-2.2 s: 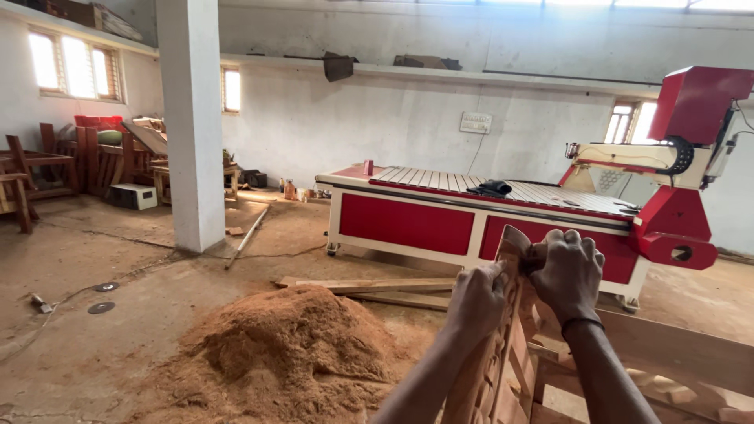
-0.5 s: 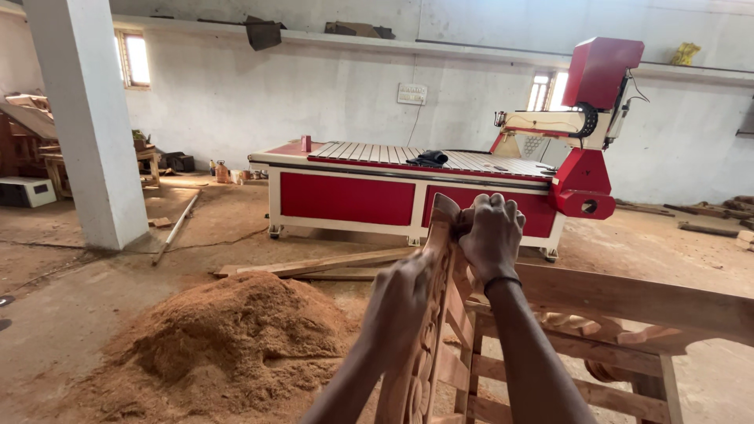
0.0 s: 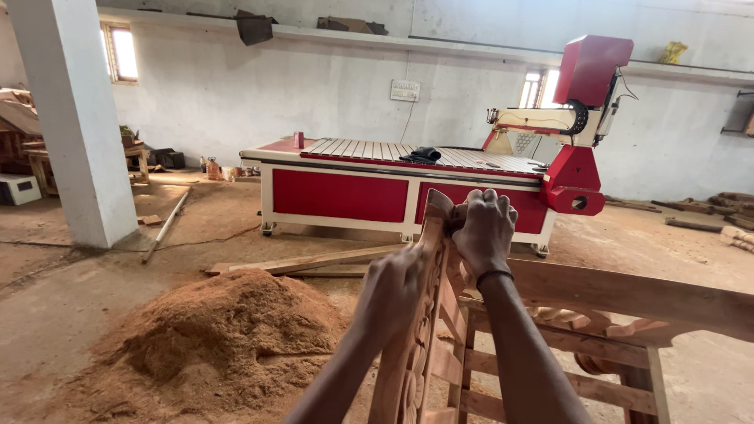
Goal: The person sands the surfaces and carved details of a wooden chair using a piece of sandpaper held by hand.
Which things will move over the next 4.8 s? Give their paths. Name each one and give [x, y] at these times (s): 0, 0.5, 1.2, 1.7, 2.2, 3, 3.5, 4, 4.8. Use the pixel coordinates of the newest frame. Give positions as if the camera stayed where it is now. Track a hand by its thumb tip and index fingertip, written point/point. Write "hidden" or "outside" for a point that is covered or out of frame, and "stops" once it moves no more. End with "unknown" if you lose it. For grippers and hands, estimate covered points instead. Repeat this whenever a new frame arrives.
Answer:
left hand: [417, 256]/[419, 255] [416, 251]/[421, 249] [413, 254]/[415, 252] [406, 268]/[409, 260] [403, 263]/[411, 258] [409, 254]/[414, 251] [410, 249]/[416, 256] [420, 245]/[424, 245] [409, 247]/[413, 241]

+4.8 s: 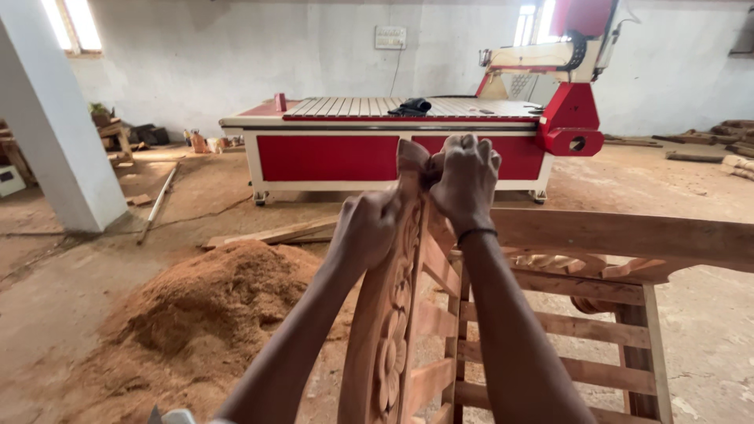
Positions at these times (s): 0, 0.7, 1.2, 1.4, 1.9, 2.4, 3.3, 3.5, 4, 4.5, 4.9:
small piece of brown sandpaper: hidden hidden hidden hidden hidden hidden [374, 254] [392, 199] [387, 204] [388, 266] [407, 283]
left hand: [393, 201]/[398, 194] [394, 206]/[400, 202] [408, 201]/[412, 209] [411, 203]/[418, 200] [402, 203]/[405, 205] [401, 195]/[407, 186] [366, 259]/[379, 240] [388, 211]/[396, 197] [391, 215]/[401, 222] [389, 295]/[393, 258] [403, 298]/[392, 288]
right hand: [439, 178]/[449, 157] [441, 175]/[450, 155] [441, 179]/[453, 155] [437, 177]/[452, 155] [439, 178]/[451, 156] [441, 174]/[451, 154] [442, 184]/[449, 160] [440, 184]/[449, 162] [445, 187]/[454, 160] [450, 198]/[447, 155] [420, 318]/[397, 270]

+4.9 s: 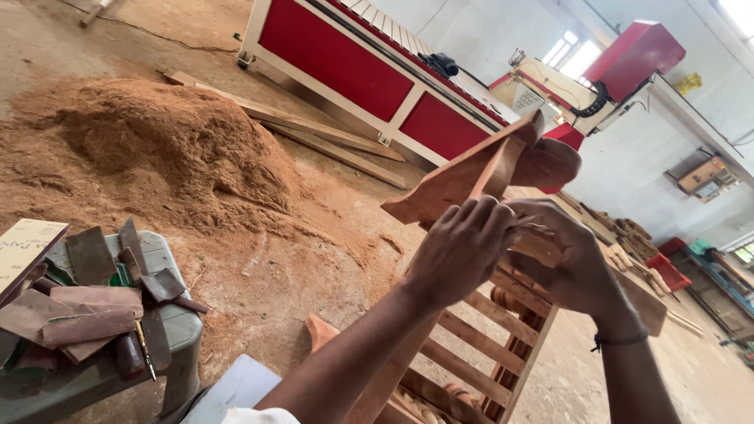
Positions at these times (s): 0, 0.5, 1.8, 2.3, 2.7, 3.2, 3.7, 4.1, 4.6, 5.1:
small piece of brown sandpaper: [522, 224] [546, 180] [496, 168] [501, 161] [507, 156] [504, 178] [510, 156] [506, 156] [501, 180] [513, 171]
left hand: [518, 233]/[504, 221] [479, 263]/[454, 205] [480, 269]/[466, 211] [477, 272]/[466, 213] [481, 268]/[470, 208] [477, 263]/[470, 205] [483, 268]/[472, 209] [480, 267]/[470, 209] [478, 264]/[467, 206] [480, 271]/[468, 214]
right hand: [511, 255]/[514, 209] [543, 192]/[538, 169] [520, 182]/[490, 160] [519, 189]/[492, 166] [527, 185]/[499, 162] [529, 184]/[495, 167] [530, 193]/[497, 164] [527, 187]/[499, 165] [524, 184]/[493, 167] [526, 192]/[501, 173]

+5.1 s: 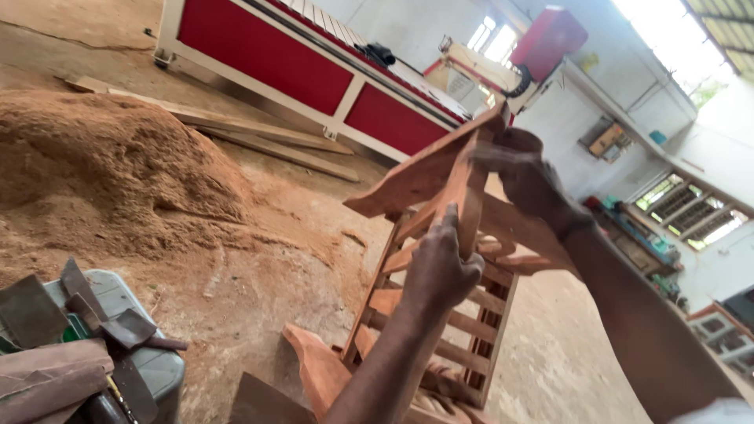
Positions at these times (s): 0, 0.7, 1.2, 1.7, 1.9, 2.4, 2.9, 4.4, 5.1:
small piece of brown sandpaper: [483, 155] [476, 154] [480, 178] [460, 165] [456, 156] [471, 173] [477, 142] [480, 155] [468, 165]
left hand: [468, 259]/[448, 203] [471, 256]/[450, 202] [472, 252]/[447, 197] [471, 248]/[449, 191] [468, 247]/[454, 204] [467, 248]/[446, 196] [470, 252]/[447, 199] [466, 248]/[447, 195] [467, 240]/[445, 186]
right hand: [497, 175]/[472, 159] [497, 177]/[468, 163] [488, 185]/[461, 171] [500, 173]/[459, 173] [489, 175]/[457, 169] [511, 181]/[457, 177] [503, 165]/[466, 156] [500, 170]/[471, 143] [483, 180]/[464, 151]

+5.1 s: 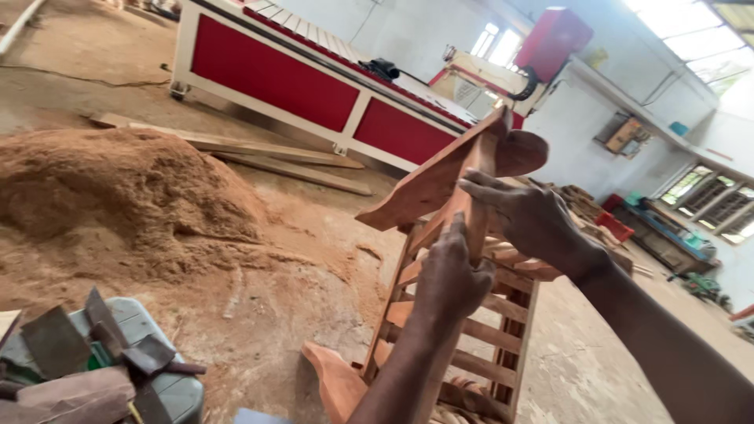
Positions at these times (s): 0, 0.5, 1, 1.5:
small piece of brown sandpaper: [474, 183] [534, 257] outside [493, 387]
left hand: [478, 258]/[451, 205] [478, 285]/[450, 225] [460, 288]/[448, 249] [450, 287]/[444, 280]
right hand: [490, 196]/[468, 169] [535, 288]/[531, 258] outside/[488, 412] [517, 410]/[491, 369]

